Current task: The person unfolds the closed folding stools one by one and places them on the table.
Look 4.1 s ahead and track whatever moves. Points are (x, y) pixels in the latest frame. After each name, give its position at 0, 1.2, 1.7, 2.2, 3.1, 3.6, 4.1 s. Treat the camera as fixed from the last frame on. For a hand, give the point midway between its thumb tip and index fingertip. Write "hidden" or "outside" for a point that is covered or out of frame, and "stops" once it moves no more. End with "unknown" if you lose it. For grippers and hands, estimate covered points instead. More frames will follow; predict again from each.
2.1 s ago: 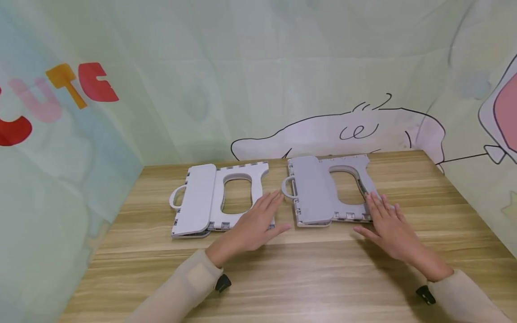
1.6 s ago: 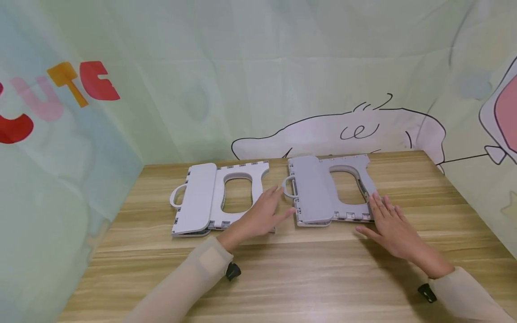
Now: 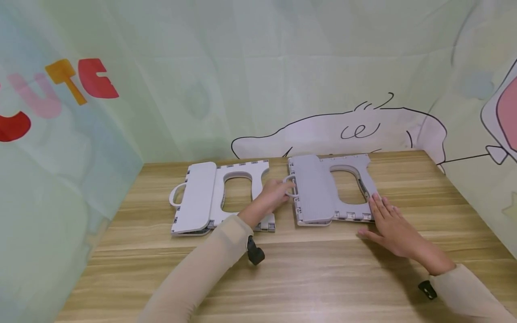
gray folding stool: (335, 188) (335, 185) (336, 183) (338, 181) (345, 176) (351, 174) (361, 170)
left hand: (284, 186) (284, 174) (286, 171) (288, 166) (297, 154) (305, 146) (323, 134)

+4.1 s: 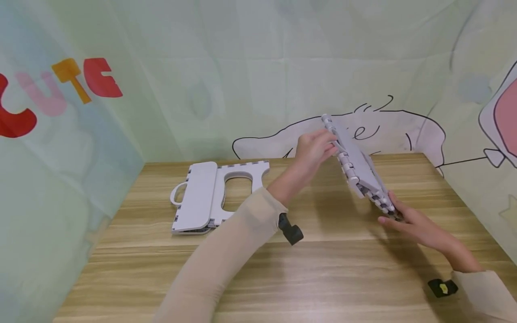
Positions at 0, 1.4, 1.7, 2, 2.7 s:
gray folding stool: (360, 170) (381, 163) (386, 162) (391, 162) (397, 162)
left hand: (323, 134) (360, 115) (369, 113) (379, 109) (395, 106)
right hand: (373, 201) (382, 205) (384, 205) (386, 206) (389, 205)

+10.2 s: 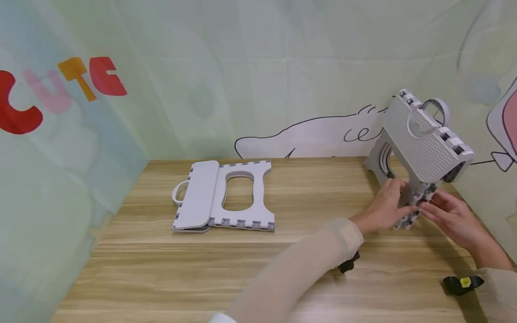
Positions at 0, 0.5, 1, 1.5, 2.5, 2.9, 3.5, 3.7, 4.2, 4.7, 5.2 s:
gray folding stool: hidden (412, 159) (408, 160) (404, 160) (397, 162) (395, 163) (392, 163) (391, 164) (390, 164) stops

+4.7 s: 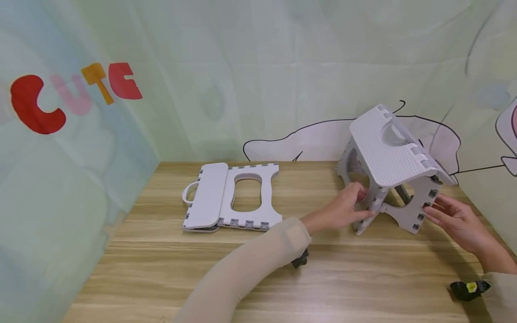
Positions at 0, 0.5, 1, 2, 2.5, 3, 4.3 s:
left hand: (358, 203) (356, 203) (353, 204) (351, 192) (339, 166) (348, 145) (369, 142)
right hand: (410, 202) (410, 202) (409, 202) (412, 198) (444, 174) (438, 148) (397, 136)

